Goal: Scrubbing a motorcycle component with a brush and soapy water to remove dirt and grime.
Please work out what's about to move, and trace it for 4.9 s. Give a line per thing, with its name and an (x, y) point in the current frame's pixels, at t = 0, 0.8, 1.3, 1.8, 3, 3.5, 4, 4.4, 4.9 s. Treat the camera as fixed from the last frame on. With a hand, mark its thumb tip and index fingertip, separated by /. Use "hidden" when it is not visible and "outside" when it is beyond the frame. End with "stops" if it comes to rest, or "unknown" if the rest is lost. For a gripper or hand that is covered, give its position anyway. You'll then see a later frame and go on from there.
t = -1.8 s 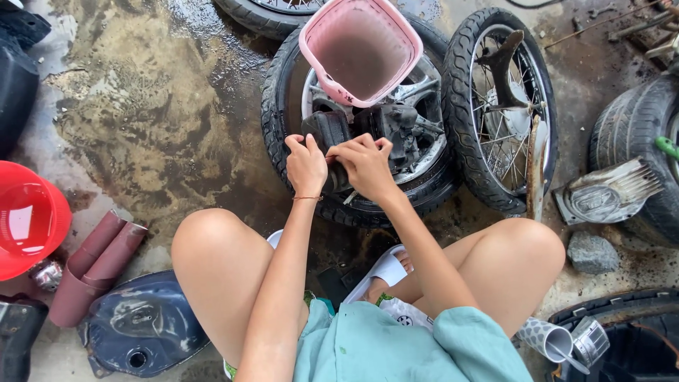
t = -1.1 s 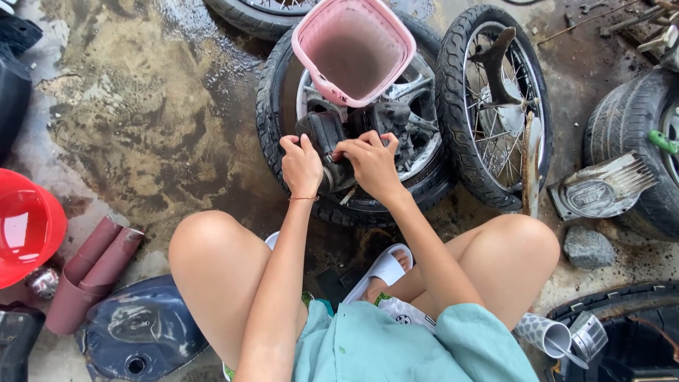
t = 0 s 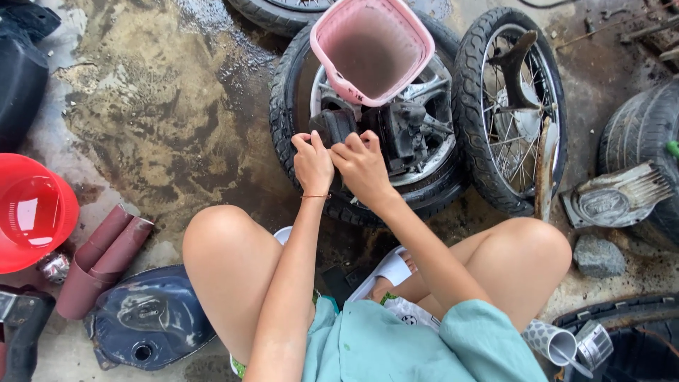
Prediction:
small dark red sandpaper piece: hidden (331, 157) (376, 145) (369, 153) (353, 150) (354, 153) (348, 141) (362, 163) (338, 118)
left hand: (313, 133)/(309, 138) (310, 132)/(309, 140) (313, 131)/(309, 139) (313, 130)/(309, 138) (316, 129)/(309, 138) (318, 127)/(308, 134) (340, 142)/(335, 134) (336, 129)/(314, 129) (338, 128)/(311, 129)
right hand: (341, 147)/(335, 157) (334, 155)/(331, 157) (380, 148)/(377, 139) (367, 157)/(372, 147) (355, 157)/(355, 157) (357, 161)/(358, 162) (347, 146)/(349, 148) (362, 172)/(361, 172) (343, 124)/(340, 121)

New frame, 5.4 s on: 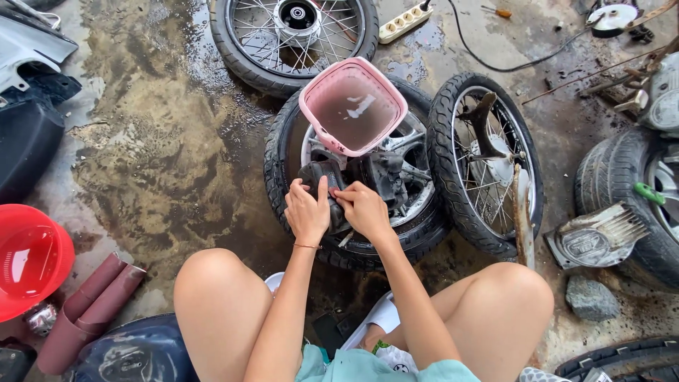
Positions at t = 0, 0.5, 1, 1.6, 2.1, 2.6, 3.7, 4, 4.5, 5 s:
dark grimy engine casing: (350, 185) (355, 190) (357, 192) (358, 193) (360, 194) (363, 195) (354, 185) stops
small dark red sandpaper piece: (333, 192) (347, 207) (366, 137) (366, 142) (367, 142) (360, 141) (341, 200) (348, 208) stops
left hand: (324, 180)/(302, 181) (333, 188)/(308, 180) (337, 192)/(314, 180) (335, 192)/(304, 177) (335, 191)/(304, 177) (333, 191)/(304, 177) (351, 203)/(327, 181) (319, 192)/(320, 189) (325, 191)/(318, 200) (324, 204)/(313, 211)
right hand: (338, 200)/(334, 195) (352, 224)/(346, 212) (370, 146)/(369, 133) (368, 149)/(370, 130) (367, 149)/(367, 139) (367, 145)/(368, 136) (346, 204)/(342, 204) (354, 217)/(349, 210) (352, 219)/(349, 209) (355, 224)/(352, 213)

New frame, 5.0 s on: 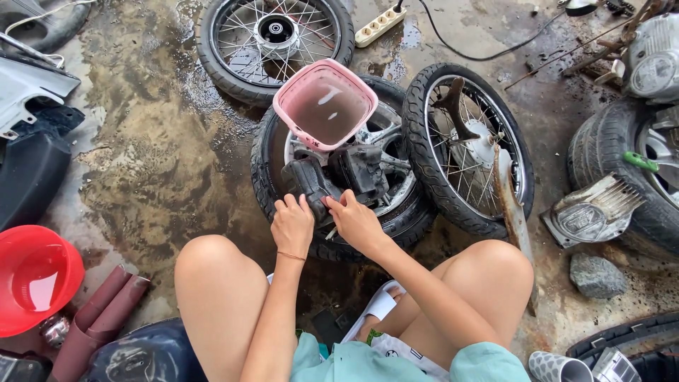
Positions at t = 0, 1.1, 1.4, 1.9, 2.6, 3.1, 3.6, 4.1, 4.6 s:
dark grimy engine casing: (332, 180) (351, 190) (341, 177) (346, 182) (361, 191) (364, 202) (362, 194) stops
small dark red sandpaper piece: (326, 201) (336, 202) (320, 179) (335, 196) (341, 193) (343, 199) (344, 198) (344, 195) (343, 186)
left hand: (303, 196)/(294, 205) (327, 190)/(317, 187) (326, 186)/(320, 193) (337, 200)/(327, 205) (336, 194)/(326, 202) (336, 187)/(325, 198) (331, 187)/(320, 197) (325, 194)/(321, 205) (325, 193)/(321, 205)
right hand: (331, 211)/(328, 202) (340, 210)/(342, 205) (323, 185)/(321, 184) (339, 205)/(338, 204) (343, 200)/(341, 196) (344, 207)/(343, 202) (343, 205)/(343, 202) (342, 202)/(345, 201) (340, 193)/(344, 193)

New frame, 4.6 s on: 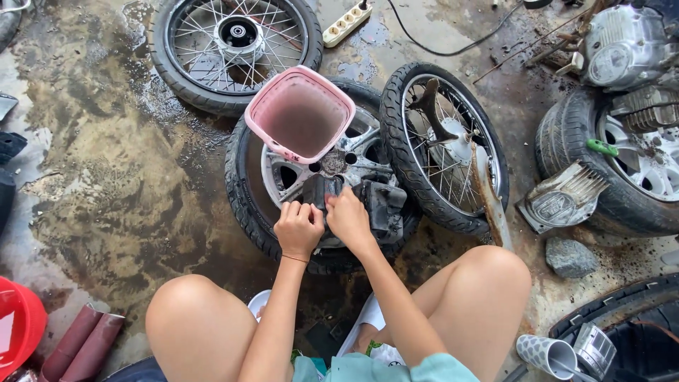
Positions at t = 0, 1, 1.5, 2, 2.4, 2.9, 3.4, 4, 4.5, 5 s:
small dark red sandpaper piece: (329, 197) (328, 175) (330, 183) (329, 197) (329, 182) (327, 174) (329, 198) (331, 215) (328, 185) (329, 185)
right hand: (326, 205)/(330, 204) (326, 182)/(329, 177) (328, 191)/(329, 186) (330, 206)/(329, 195) (329, 191)/(328, 182) (325, 182)/(326, 176) (326, 205)/(327, 200) (333, 223)/(331, 220) (326, 193)/(326, 190) (327, 191)/(327, 188)

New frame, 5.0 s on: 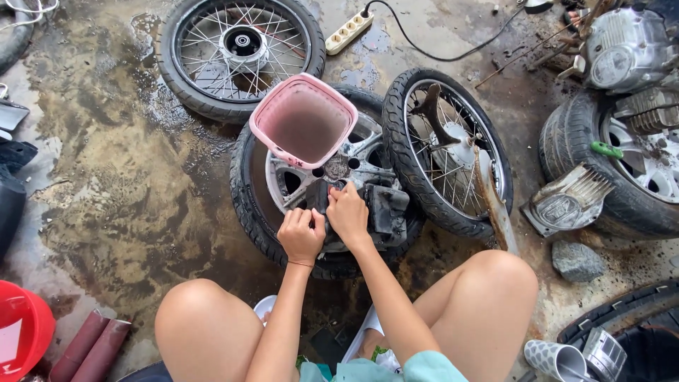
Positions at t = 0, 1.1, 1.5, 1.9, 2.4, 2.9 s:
small dark red sandpaper piece: (332, 190) (333, 210) (330, 186) (333, 214) (332, 187) (332, 197)
right hand: (330, 196)/(330, 194) (330, 218)/(334, 218) (327, 192)/(336, 194) (331, 221)/(333, 220) (329, 193)/(330, 188) (329, 204)/(331, 200)

